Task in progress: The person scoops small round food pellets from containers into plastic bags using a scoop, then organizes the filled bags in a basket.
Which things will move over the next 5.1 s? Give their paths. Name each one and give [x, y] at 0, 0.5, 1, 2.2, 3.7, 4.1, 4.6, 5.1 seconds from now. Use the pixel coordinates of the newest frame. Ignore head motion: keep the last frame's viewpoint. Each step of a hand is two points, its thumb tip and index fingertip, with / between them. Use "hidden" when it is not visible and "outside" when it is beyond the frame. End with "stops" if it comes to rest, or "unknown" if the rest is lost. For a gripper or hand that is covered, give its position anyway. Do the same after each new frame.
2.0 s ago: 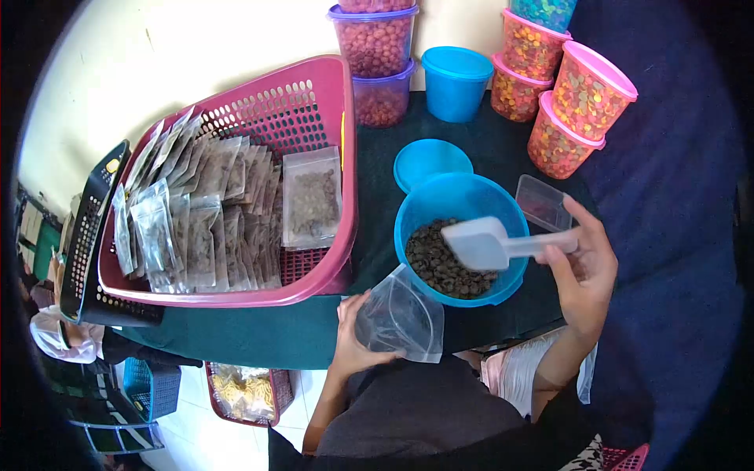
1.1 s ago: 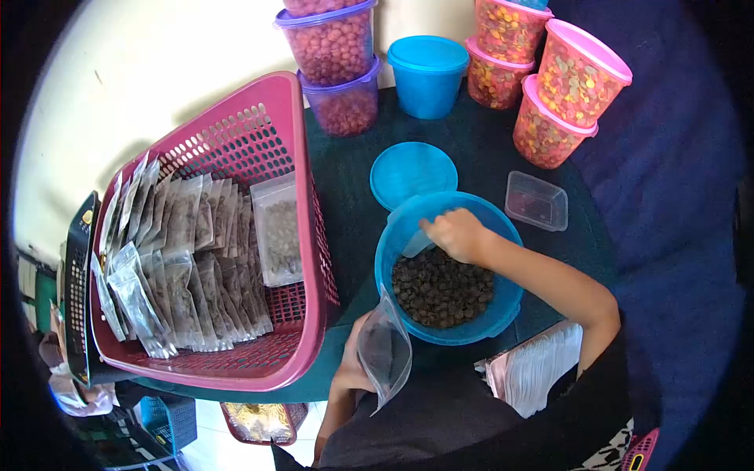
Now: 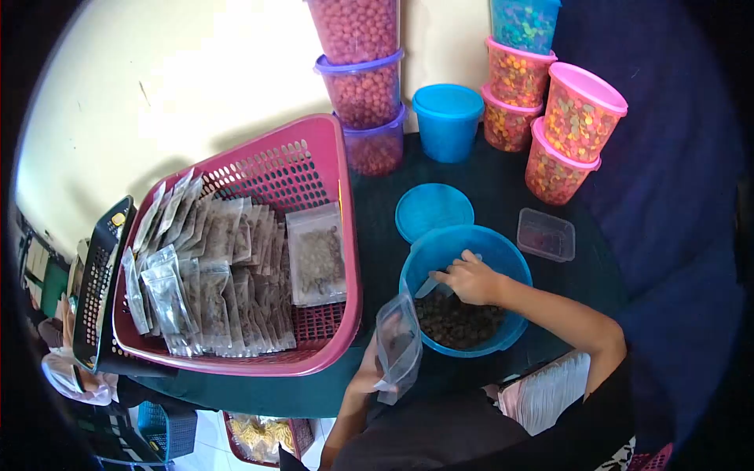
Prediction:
translucent plastic scoop: [436, 283] [447, 290] [474, 319] [491, 276] [407, 337] [409, 356] [468, 304] [494, 276]
clear zip pouch: [397, 344] [415, 361] [383, 345] [425, 353] [401, 384] [383, 359] [401, 388] [403, 382]
left hand: [402, 395]/[396, 316] [410, 407]/[417, 335] [384, 383]/[385, 340] [438, 386]/[398, 350] [422, 387]/[391, 351] [411, 362]/[369, 354] [428, 401]/[384, 359] [446, 396]/[389, 373]
right hand: [452, 282]/[435, 277] [462, 297]/[438, 292] [489, 311]/[463, 309] [508, 257]/[487, 259] [399, 372]/[406, 368] [401, 389]/[404, 379] [480, 313]/[478, 304] [491, 296]/[493, 292]

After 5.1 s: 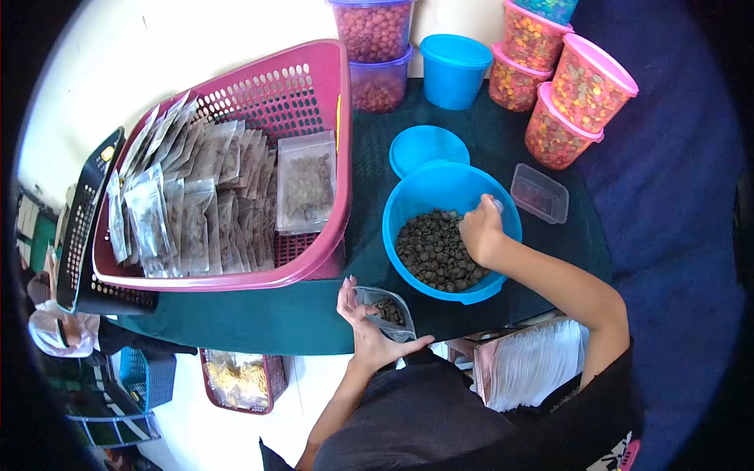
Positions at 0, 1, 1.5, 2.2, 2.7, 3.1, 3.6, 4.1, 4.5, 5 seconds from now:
translucent plastic scoop: [487, 218] [461, 225] [458, 228] [446, 233] [439, 242] [449, 232] [445, 240] [434, 263] [412, 272] [442, 210]
left hand: [428, 335]/[370, 302] [422, 336]/[351, 286] [419, 335]/[355, 286] [417, 336]/[357, 282] [414, 333]/[355, 277] [408, 333]/[360, 283] [410, 333]/[366, 281] stops
right hand: [482, 237]/[484, 234] [466, 227]/[464, 229] [466, 223]/[458, 222] [451, 232]/[440, 226] [445, 240]/[434, 232] [455, 226]/[443, 223] [451, 234]/[438, 232] [439, 251]/[428, 247] [406, 307]/[412, 302] [453, 211]/[450, 206]

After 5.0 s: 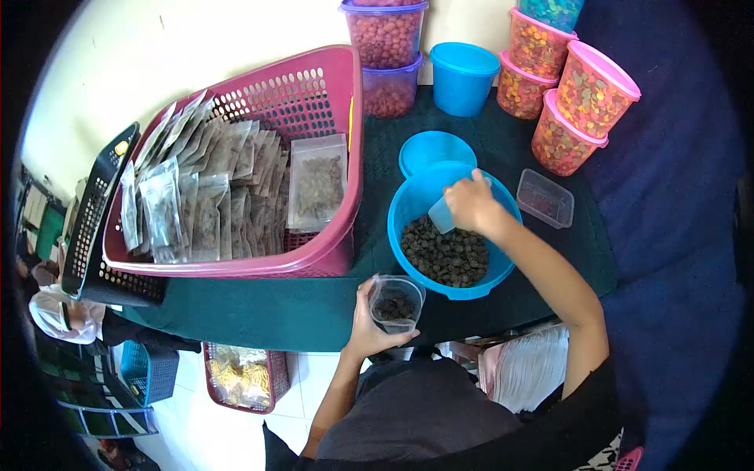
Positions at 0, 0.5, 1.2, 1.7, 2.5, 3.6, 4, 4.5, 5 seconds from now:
translucent plastic scoop: [449, 210] [445, 209] [441, 225] [437, 237] [455, 235] [449, 250] [464, 241] [455, 235] [455, 235]
clear zip pouch: [395, 304] [399, 305] [403, 307] [413, 309] [408, 310] [402, 313] stops
left hand: [413, 333]/[373, 278] [416, 332]/[384, 277] [417, 337]/[390, 279] [425, 338]/[400, 282] [424, 338]/[388, 284] [422, 342]/[376, 282] [423, 344]/[372, 285] [421, 346]/[366, 289] [369, 334]/[367, 329]
right hand: [459, 211]/[457, 207] [453, 216]/[448, 210] [447, 222]/[444, 221] [444, 234]/[438, 232] [460, 233]/[456, 235] [461, 250]/[459, 240] [474, 238]/[470, 232] [422, 355]/[418, 318] [427, 324]/[433, 318]

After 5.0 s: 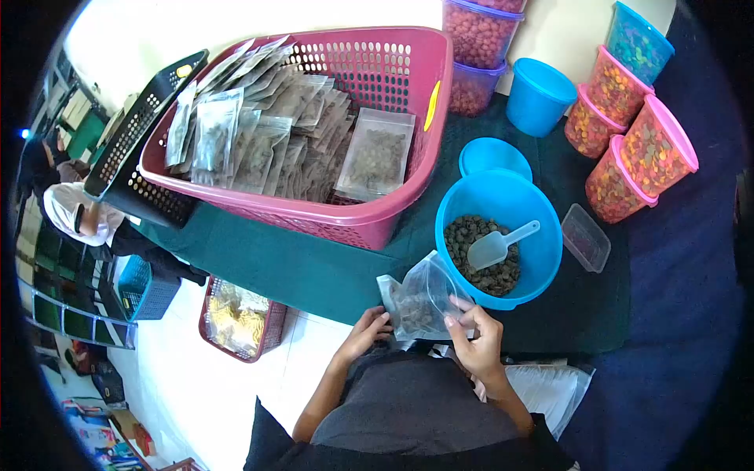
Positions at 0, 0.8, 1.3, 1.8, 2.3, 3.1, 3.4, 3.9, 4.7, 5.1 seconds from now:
clear zip pouch: [421, 301] [372, 327] [315, 330] [291, 318] [294, 308] [315, 304] [322, 302] [321, 309] [329, 321] [331, 322]
left hand: [384, 315]/[383, 310] [312, 340]/[322, 318] [286, 338]/[285, 315] [262, 322]/[265, 301] [265, 310]/[271, 288] [286, 308]/[289, 284] [291, 308]/[295, 285] [291, 312]/[294, 286] [300, 318]/[306, 292] [303, 321]/[309, 296]
right hand: [449, 321]/[456, 317] [436, 336]/[448, 309] [364, 349]/[361, 337] [332, 350]/[334, 343] [336, 335]/[338, 327] [356, 334]/[357, 324] [361, 338]/[365, 325] [363, 333]/[369, 318] [370, 336]/[373, 329] [379, 328]/[382, 320]

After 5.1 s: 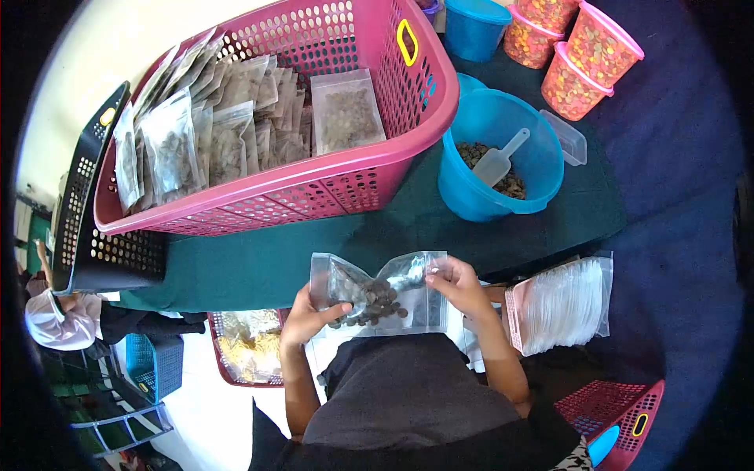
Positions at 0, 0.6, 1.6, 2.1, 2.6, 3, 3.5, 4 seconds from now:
clear zip pouch: [378, 296] [389, 302] [381, 313] [369, 310] [365, 323] [369, 327] [387, 336] [383, 359]
left hand: [351, 308]/[343, 279] [361, 312]/[352, 283] [353, 321]/[347, 293] [341, 322]/[333, 292] [324, 328]/[323, 305] [294, 312]/[311, 309] [275, 382]/[314, 330] [349, 380]/[344, 362]
right hand: [428, 279]/[426, 271] [435, 276]/[432, 267] [437, 291]/[431, 282] [419, 292]/[416, 286] [407, 320]/[394, 297] [419, 325]/[404, 296] [451, 332]/[428, 302] [465, 323]/[418, 319]

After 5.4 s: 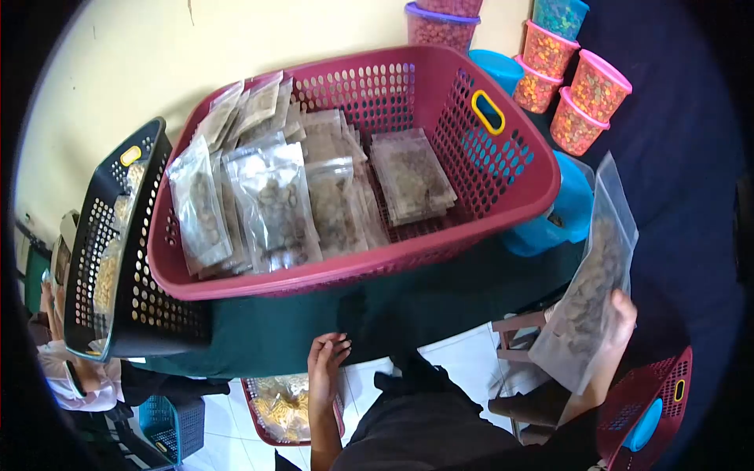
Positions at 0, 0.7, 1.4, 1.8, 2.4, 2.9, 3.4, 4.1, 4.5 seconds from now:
clear zip pouch: [591, 280] [404, 72] [407, 129] [407, 154] [434, 126] [429, 141] stops
left hand: [326, 343]/[334, 336] [314, 320]/[317, 314] unknown
right hand: [611, 294]/[588, 264] [415, 69]/[400, 68] unknown

